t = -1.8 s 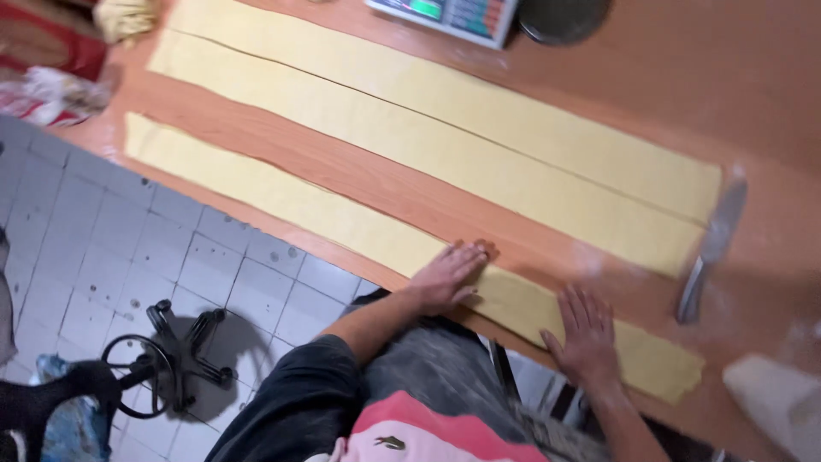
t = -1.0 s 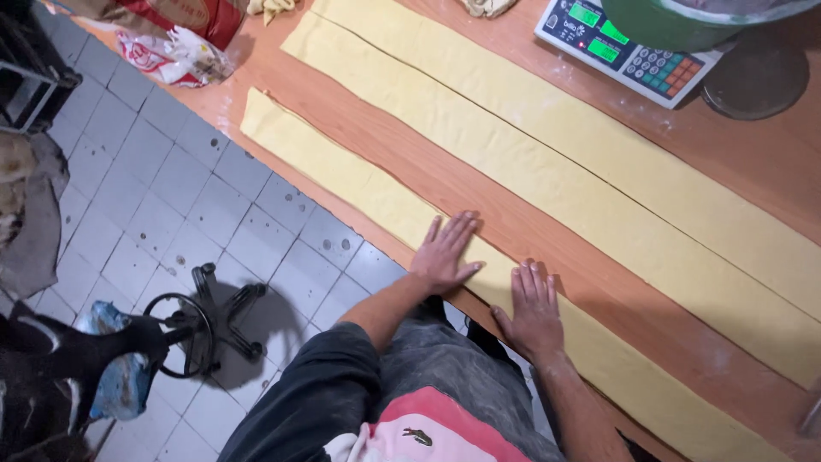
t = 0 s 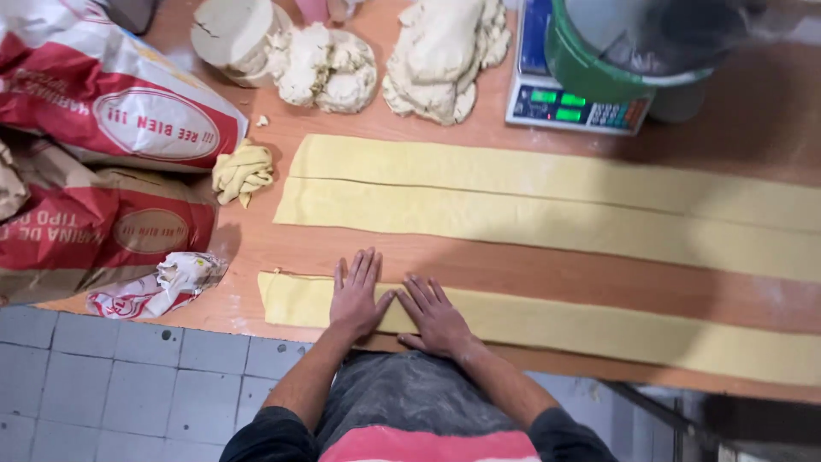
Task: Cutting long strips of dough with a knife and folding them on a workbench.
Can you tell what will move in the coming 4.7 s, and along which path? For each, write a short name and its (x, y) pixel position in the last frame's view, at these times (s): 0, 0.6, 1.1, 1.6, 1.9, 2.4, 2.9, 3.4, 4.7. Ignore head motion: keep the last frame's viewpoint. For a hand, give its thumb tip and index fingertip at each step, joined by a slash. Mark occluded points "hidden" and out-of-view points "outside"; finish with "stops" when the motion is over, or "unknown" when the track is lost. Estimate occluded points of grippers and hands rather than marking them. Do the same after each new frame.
long yellow dough strip: (564, 225) (564, 225) (564, 225) (564, 225) (564, 225) (564, 225) (580, 230) (573, 236) (578, 268)
left hand: (394, 292)/(375, 252) (355, 275)/(342, 234) (308, 266)/(311, 254) (312, 269)/(307, 252) (310, 262)/(307, 255) (339, 303)/(331, 262) (336, 218)/(305, 192) (341, 191)/(322, 186) (542, 245)/(528, 207)
right hand: (399, 338)/(401, 288) (365, 332)/(366, 285) (341, 316)/(348, 265) (316, 308)/(319, 257) (316, 308)/(313, 264) (331, 326)/(342, 264) (449, 317)/(477, 280) (518, 301)/(542, 268) (762, 302)/(773, 309)

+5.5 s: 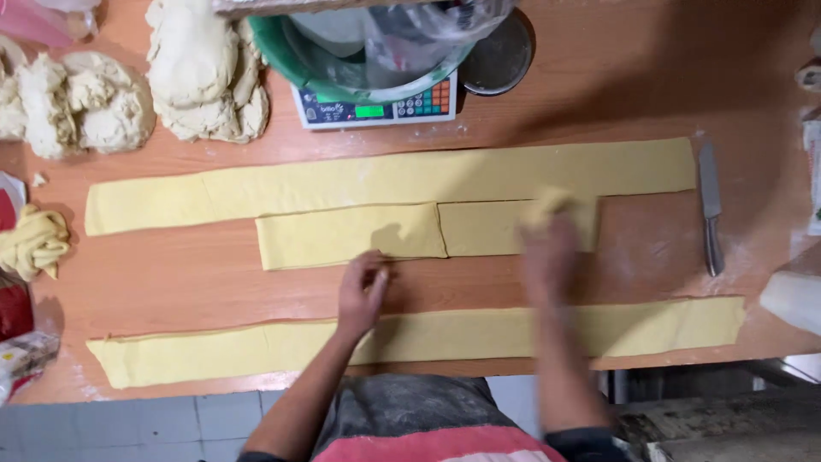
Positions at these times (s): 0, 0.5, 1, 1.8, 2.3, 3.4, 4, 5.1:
long yellow dough strip: (430, 230) (370, 222) (369, 220) (375, 219) (420, 275) (402, 345) (389, 352) (512, 341)
left hand: (385, 271)/(380, 254) (300, 232)/(299, 229) (276, 229)/(265, 226) (300, 236)/(300, 227) (322, 311)/(327, 288) (326, 340)/(293, 330) (389, 377)/(392, 357) (415, 355)/(406, 340)
right hand: (518, 225)/(542, 215) (443, 232)/(456, 215) (463, 214)/(488, 199) (449, 218)/(454, 204) (506, 285)/(501, 263) (475, 341)/(490, 313) (422, 348)/(397, 333) (598, 298)/(616, 271)

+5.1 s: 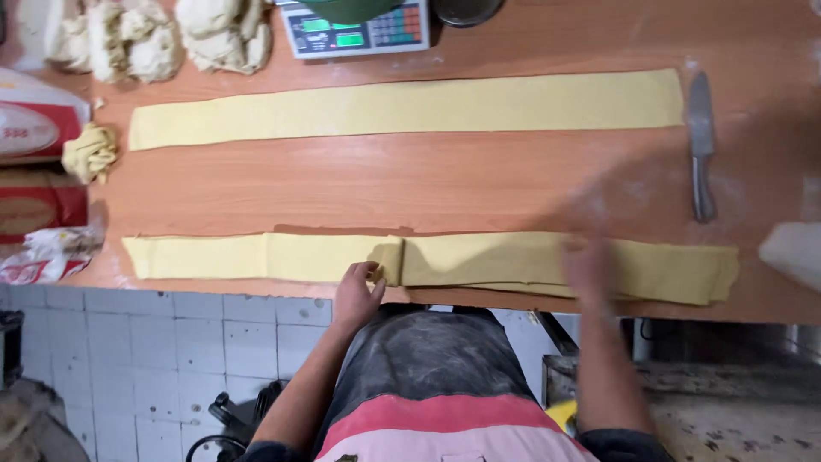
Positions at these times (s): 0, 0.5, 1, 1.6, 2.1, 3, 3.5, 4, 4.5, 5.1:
long yellow dough strip: (462, 259) (467, 259) (360, 265) (291, 260) (251, 255) (247, 267) (250, 261) (269, 247) (286, 254) (306, 253)
left hand: (381, 280)/(375, 266) (394, 276)/(383, 259) (316, 264)/(323, 261) (175, 275)/(176, 278) (189, 259)/(194, 249) (162, 269)/(155, 258) (186, 262)/(165, 229) (168, 244)/(149, 220) (199, 253)/(180, 216) (246, 249)/(239, 209)
right hand: (567, 236)/(588, 209) (398, 246)/(387, 242) (294, 257)/(288, 248) (246, 259)/(252, 241) (242, 255)/(258, 245) (231, 264)/(251, 250) (229, 257)/(249, 238) (227, 246)/(250, 234) (278, 255)/(294, 227) (291, 253)/(313, 233)

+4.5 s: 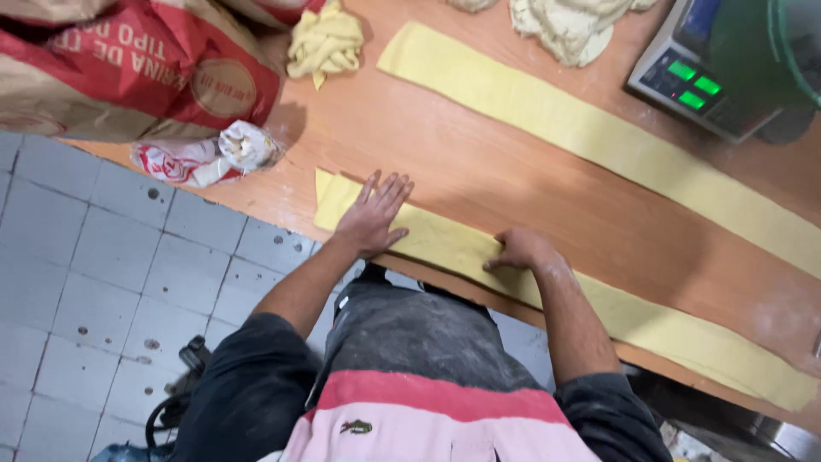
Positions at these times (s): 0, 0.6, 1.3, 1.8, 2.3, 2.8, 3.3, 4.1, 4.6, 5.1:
long yellow dough strip: (529, 282) (543, 287) (557, 295) (576, 300) (601, 308) (598, 311) (607, 317) (602, 311) (616, 309) (630, 320)
left hand: (409, 232)/(408, 182) (473, 253)/(479, 208) (530, 269)/(532, 227) (552, 331)/(572, 278) (569, 324)/(588, 273) (563, 325)/(589, 276) (586, 334)/(604, 287) (581, 329)/(610, 284) (601, 328)/(623, 284) (620, 343)/(638, 291)
right hand: (487, 269)/(499, 242) (509, 274)/(525, 260) (550, 278)/(560, 267) (589, 310)/(596, 287) (610, 315)/(617, 297) (626, 334)/(625, 310) (641, 337)/(648, 321) (645, 331)/(646, 317) (652, 332)/(656, 304) (658, 318)/(662, 309)

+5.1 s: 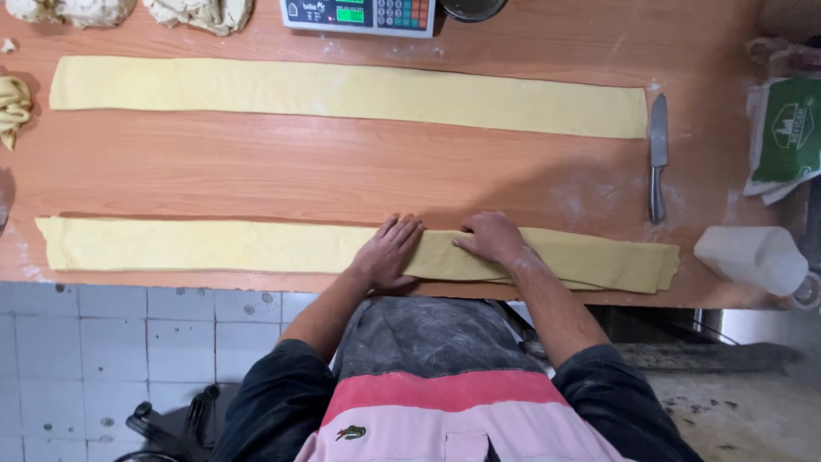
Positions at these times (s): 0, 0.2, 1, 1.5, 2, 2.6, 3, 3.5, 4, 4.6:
long yellow dough strip: (426, 254) (428, 252) (387, 246) (379, 249) (385, 262) (406, 270) (423, 273) (419, 265) (356, 262) (356, 262)
long yellow dough strip: (362, 92) (362, 92) (362, 92) (362, 92) (362, 92) (362, 92) (362, 92) (362, 92) (362, 92) (330, 67)
left hand: (417, 281)/(419, 223) (430, 281)/(425, 224) (454, 285)/(459, 231) (461, 287)/(467, 231) (484, 294)/(492, 242) (532, 305)/(541, 253) (580, 306)/(582, 253) (614, 309)/(612, 254) (469, 285)/(465, 239) (204, 177)/(167, 148)
right hand: (455, 244)/(466, 233) (459, 254)/(468, 234) (503, 269)/(503, 240) (519, 269)/(526, 248) (546, 282)/(545, 261) (631, 284)/(626, 258) (655, 269)/(657, 259) (654, 264)/(647, 245) (616, 159)/(629, 140) (588, 131)/(614, 116)

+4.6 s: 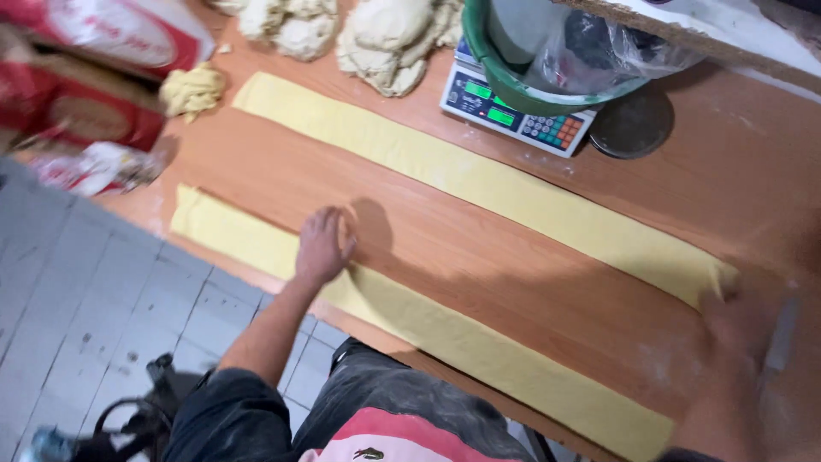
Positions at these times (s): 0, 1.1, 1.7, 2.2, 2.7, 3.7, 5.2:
long yellow dough strip: (475, 178) (411, 146) (485, 180) (484, 193) (486, 188) (431, 319) (342, 275)
left hand: (351, 238)/(335, 209) (285, 99)/(273, 87) (479, 174)/(475, 164) (422, 159)/(419, 158) (431, 163)/(432, 157) (364, 286)/(362, 278) (241, 232)/(257, 234)
right hand: (704, 298)/(735, 292) (528, 208)/(534, 208) (562, 228)/(575, 224) (541, 211)/(558, 208) (531, 219)/(549, 210) (505, 353)/(541, 336) (331, 276)/(344, 259)

